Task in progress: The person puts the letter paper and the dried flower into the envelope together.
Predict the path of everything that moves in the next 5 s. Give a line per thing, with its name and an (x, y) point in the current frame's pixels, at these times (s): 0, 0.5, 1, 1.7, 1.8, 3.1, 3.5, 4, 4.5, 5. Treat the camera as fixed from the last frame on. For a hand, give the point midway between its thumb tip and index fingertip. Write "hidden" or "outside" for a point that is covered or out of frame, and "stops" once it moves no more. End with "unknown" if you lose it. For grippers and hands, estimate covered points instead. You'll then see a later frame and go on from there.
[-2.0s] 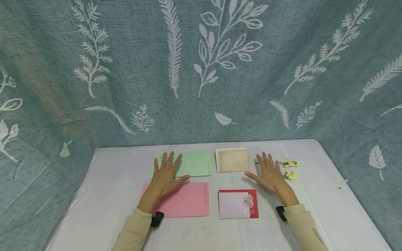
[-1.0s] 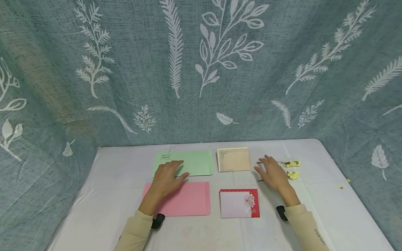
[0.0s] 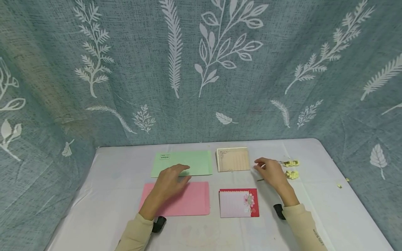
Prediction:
left hand: (183, 171) (189, 178) (192, 182) (195, 184) (195, 185) (195, 195) (194, 197) (194, 197) (195, 196) (197, 196)
right hand: (245, 163) (239, 164) (231, 165) (219, 171) (218, 173) (204, 185) (201, 187) (198, 192) stops

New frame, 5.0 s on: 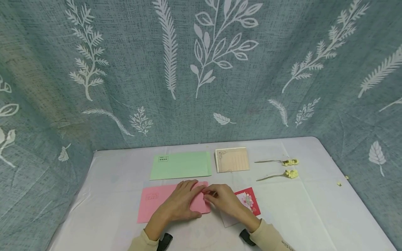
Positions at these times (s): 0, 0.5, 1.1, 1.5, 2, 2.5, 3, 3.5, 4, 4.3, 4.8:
red floral letter paper: (238, 206) (238, 206) (238, 206) (238, 206) (238, 206) (238, 207) (241, 203) (242, 195) (240, 196) (239, 193) (229, 189)
right hand: (196, 192) (195, 192) (210, 181) (230, 175) (242, 182) (245, 192) (244, 188) (245, 181) (243, 177) (241, 177) (234, 175)

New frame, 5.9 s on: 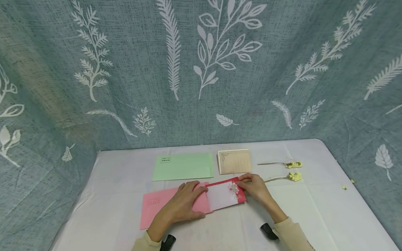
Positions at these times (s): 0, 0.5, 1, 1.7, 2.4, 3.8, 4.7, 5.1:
red floral letter paper: (225, 195) (217, 197) (210, 199) (211, 199) (211, 200) hidden hidden hidden
right hand: (230, 181) (223, 186) (216, 188) (211, 190) (205, 195) (210, 181) (249, 163) (267, 166)

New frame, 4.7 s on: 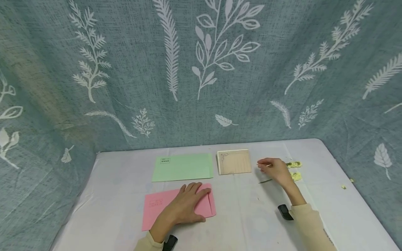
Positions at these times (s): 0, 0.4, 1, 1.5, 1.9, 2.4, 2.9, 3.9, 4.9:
yellow dried flower: (294, 177) (294, 177) (288, 175) (286, 172) (286, 172) (287, 173) (283, 175) (261, 179) (248, 186)
right hand: (249, 163) (267, 166) (276, 173) (280, 172) (281, 171) (282, 175) (278, 176) (259, 177) (244, 182)

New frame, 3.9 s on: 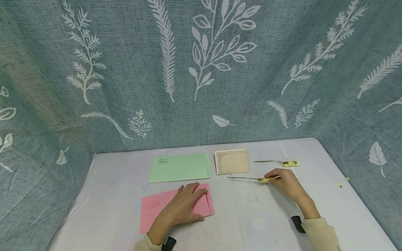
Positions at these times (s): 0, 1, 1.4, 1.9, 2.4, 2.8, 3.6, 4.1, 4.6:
yellow dried flower: (259, 180) (245, 187) (240, 187) (234, 188) (227, 191) (223, 193) (217, 194) (214, 195) (212, 196)
right hand: (257, 177) (242, 182) (237, 182) (232, 183) (225, 185) (221, 187) (214, 188) (211, 189) (209, 188)

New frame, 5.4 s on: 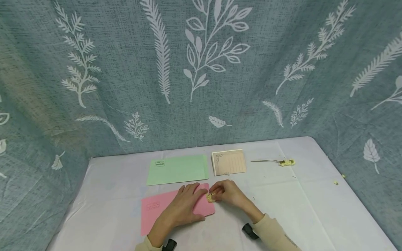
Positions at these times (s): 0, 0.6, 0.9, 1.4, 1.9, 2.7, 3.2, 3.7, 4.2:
left hand: (199, 202) (199, 202) (199, 202) (200, 202) (200, 202) (200, 202) (200, 199) (197, 178) (193, 174)
right hand: (203, 193) (202, 197) (201, 196) (204, 194) (201, 196) (201, 193) (201, 179) (198, 167) (196, 166)

